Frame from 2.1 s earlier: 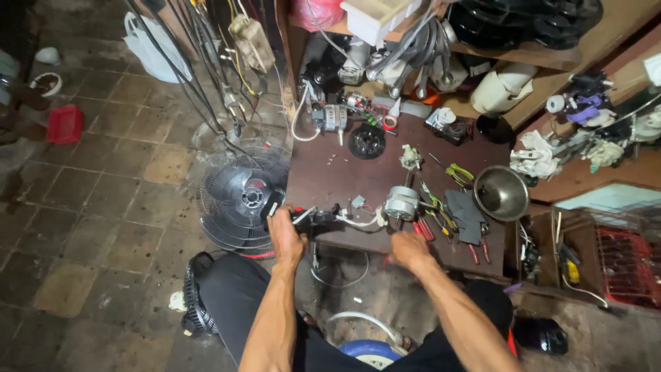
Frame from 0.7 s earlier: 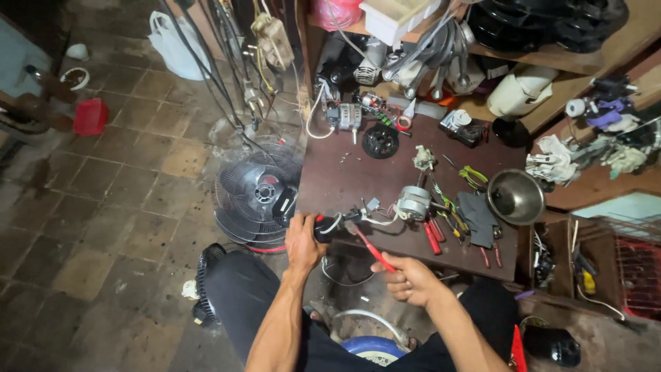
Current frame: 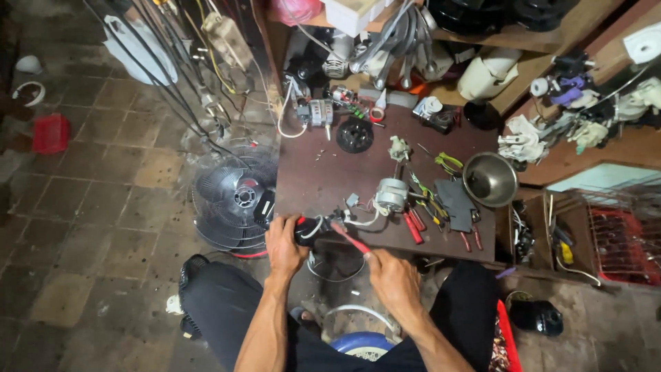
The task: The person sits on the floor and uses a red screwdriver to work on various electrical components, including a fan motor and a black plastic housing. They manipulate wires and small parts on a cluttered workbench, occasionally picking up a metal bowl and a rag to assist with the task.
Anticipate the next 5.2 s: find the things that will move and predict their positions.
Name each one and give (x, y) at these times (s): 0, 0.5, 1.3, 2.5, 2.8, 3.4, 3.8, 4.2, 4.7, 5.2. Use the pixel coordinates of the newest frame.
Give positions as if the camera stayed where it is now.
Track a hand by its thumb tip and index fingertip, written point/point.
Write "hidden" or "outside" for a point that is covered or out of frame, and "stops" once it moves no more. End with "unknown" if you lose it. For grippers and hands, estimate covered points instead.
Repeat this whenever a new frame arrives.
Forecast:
red toothbrush: (353, 241) (345, 247) (370, 248) (378, 205) (379, 201) (395, 215) (422, 235) (397, 172) (421, 157) (394, 238)
black plastic fan neck housing: (304, 229) (304, 231) (295, 224) (289, 220) (289, 221) (293, 207) (301, 188) (301, 188) (313, 179) (310, 180)
silver fan motor: (391, 195) (391, 195) (391, 195) (391, 195) (391, 195) (391, 195) (391, 195) (389, 185) (408, 181) (377, 219)
left hand: (303, 245)/(300, 216) (309, 247)/(302, 219) (306, 241)/(287, 215) (296, 238)/(276, 217) (296, 238)/(276, 217) (300, 224)/(279, 205) (307, 191)/(283, 177) (310, 207)/(280, 176) (322, 198)/(306, 163) (383, 241)/(362, 206)
right hand: (370, 255)/(371, 261) (354, 256)/(355, 262) (385, 259)/(386, 269) (387, 213)/(386, 222) (383, 212)/(381, 223) (404, 229)/(396, 237) (419, 246)/(422, 242) (378, 190)/(405, 185) (407, 166)/(417, 188) (389, 207)/(379, 223)

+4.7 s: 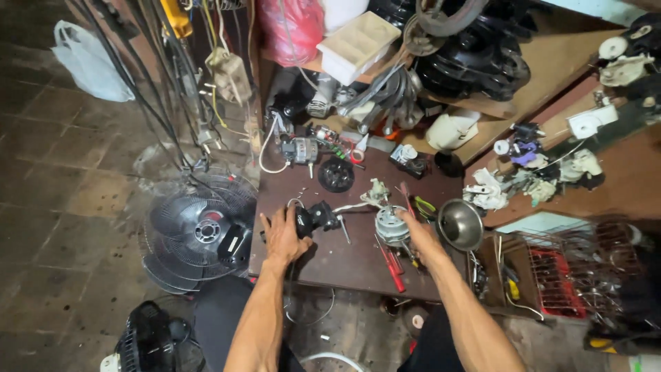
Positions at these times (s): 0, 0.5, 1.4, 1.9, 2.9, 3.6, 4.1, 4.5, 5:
red toothbrush: (409, 204) (384, 284) (381, 282) (387, 262) (371, 281) (363, 280) (356, 281) (390, 272) (368, 262)
silver fan motor: (391, 224) (366, 263) (356, 279) (352, 284) (347, 267) (338, 261) (344, 267) (336, 266) (327, 259)
left hand: (308, 241)/(293, 203) (377, 289)/(351, 250) (369, 309)/(357, 261) (349, 311)/(348, 266) (356, 288)/(333, 252) (354, 283)/(320, 254) (354, 294)/(327, 246) (339, 284)/(327, 251) (310, 253)/(328, 247)
right hand: (398, 212)/(403, 233) (380, 252)/(367, 268) (397, 292)/(392, 300) (398, 269)/(399, 283) (385, 289)/(382, 304) (378, 291)/(380, 302) (373, 285)/(377, 295) (408, 279)/(406, 290) (380, 268)/(378, 281)

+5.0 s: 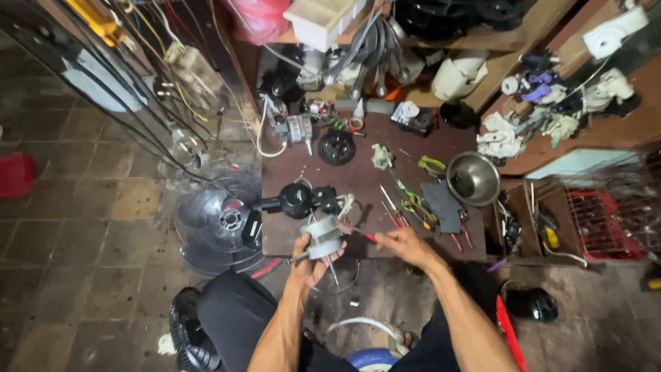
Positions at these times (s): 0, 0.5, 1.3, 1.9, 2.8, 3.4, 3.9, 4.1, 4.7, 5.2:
red toothbrush: (367, 235) (366, 235) (380, 237) (384, 258) (359, 266) (347, 240) (346, 233) (346, 262) (347, 241) (352, 256)
left hand: (307, 232)/(327, 224) (299, 225)/(323, 222) (321, 225)/(327, 225) (323, 227)/(326, 230) (295, 227)/(324, 218) (302, 232)/(330, 225) (299, 226)/(332, 224) (298, 228)/(328, 220) (299, 229)/(335, 218) (310, 229)/(342, 226)
right hand: (378, 239)/(379, 252) (374, 240)/(381, 257) (394, 244)/(399, 253) (400, 269)/(410, 271) (372, 277)/(381, 290) (361, 246)/(377, 263) (359, 243)/(357, 259) (354, 272)/(354, 288) (358, 252)/(353, 271) (364, 267)/(363, 283)

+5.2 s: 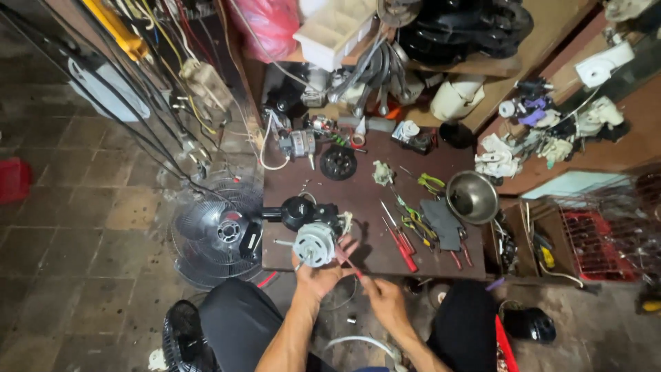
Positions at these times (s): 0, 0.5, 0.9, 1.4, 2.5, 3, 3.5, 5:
red toothbrush: (353, 268) (368, 251) (375, 243) (369, 245) (366, 241) (382, 251) (422, 254) (383, 278)
silver fan motor: (314, 245) (318, 248) (336, 262) (346, 274) (348, 271) (349, 265) (362, 234) (374, 230)
small gray capacitor: hidden hidden hidden hidden (327, 242) (327, 242) (327, 242) (340, 262)
left hand: (312, 240)/(344, 237) (308, 240)/(343, 235) (326, 242)/(338, 243) (356, 266)/(343, 253) (361, 283)/(344, 254) (363, 271)/(343, 255) (373, 226)/(354, 236) (337, 260)/(333, 260)
right hand: (365, 279)/(364, 295) (378, 262)/(383, 280) (385, 254)/(393, 263) (375, 247)/(385, 256) (375, 246)/(381, 258) (392, 261)/(392, 271) (431, 266)/(421, 277) (395, 290)/(392, 299)

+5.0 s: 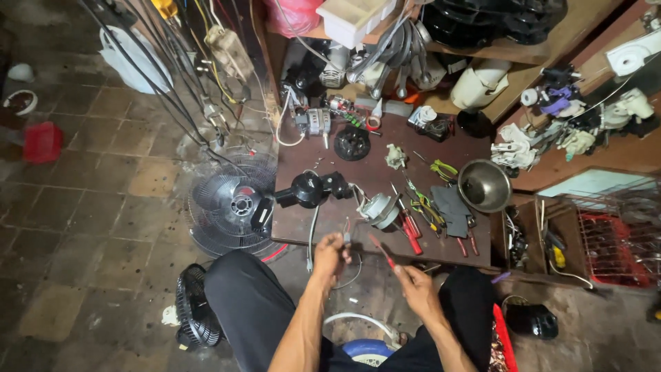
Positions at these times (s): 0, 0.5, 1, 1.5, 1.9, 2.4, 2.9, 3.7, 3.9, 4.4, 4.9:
red toothbrush: (386, 256) (386, 257) (380, 244) (371, 237) (374, 231) (373, 233) (381, 260) (368, 247) (377, 254) (371, 255) (359, 253)
small gray capacitor: (346, 239) (344, 242) (348, 253) (356, 256) (351, 246) (345, 238) (345, 242) (346, 241) (336, 237) (346, 241) (337, 245)
left hand: (343, 237)/(340, 236) (337, 233)/(343, 239) (346, 244)/(347, 244) (355, 250)/(356, 252) (357, 249)/(359, 249) (347, 238)/(355, 238) (350, 245)/(351, 246) (349, 244)/(352, 247) (340, 240)/(342, 236) (356, 250)/(342, 232) (353, 251)/(342, 241)
right hand: (397, 268)/(393, 277) (399, 271)/(391, 279) (382, 259)/(381, 265) (357, 248)/(360, 245) (364, 244)/(367, 250) (381, 247)/(373, 255) (393, 268)/(390, 276) (378, 258)/(377, 257) (389, 263)/(386, 267) (384, 267)/(380, 269) (366, 262)/(365, 262)

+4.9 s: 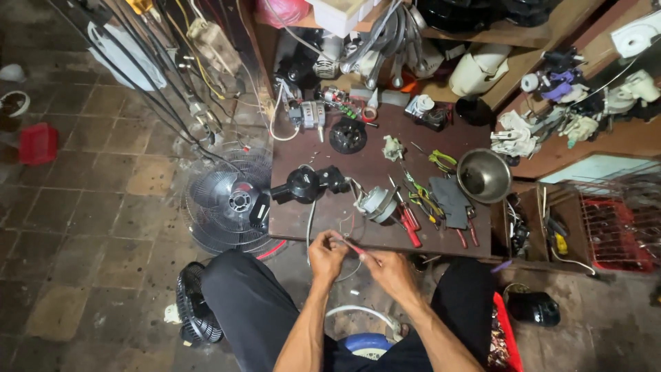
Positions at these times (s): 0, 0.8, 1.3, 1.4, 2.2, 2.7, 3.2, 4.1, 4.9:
red toothbrush: (355, 248) (372, 239) (376, 223) (374, 219) (374, 217) (425, 241) (420, 216) (401, 214) (401, 214)
silver fan motor: (378, 205) (378, 205) (379, 202) (379, 203) (379, 201) (381, 201) (376, 208) (362, 212) (362, 212)
small gray capacitor: (335, 240) (338, 229) (324, 208) stops
gray sandpaper sheet: (449, 202) (449, 202) (449, 202) (449, 202) (449, 202) (449, 202) (449, 202) (449, 197) (396, 243)
left hand: (350, 245)/(339, 235) (338, 239)/(322, 219) (361, 225)/(378, 196) (373, 222)/(384, 201) (364, 209)/(376, 198) (386, 217)/(367, 191) (378, 227)/(370, 199) (351, 227)/(343, 196) (392, 245)/(404, 251)
right hand: (362, 258)/(361, 257) (378, 253)/(378, 254) (385, 229)/(392, 233) (385, 218)/(394, 221) (382, 227)/(388, 233) (436, 255)/(433, 253) (409, 225)/(413, 211) (449, 222)/(468, 203) (403, 249)/(406, 241)

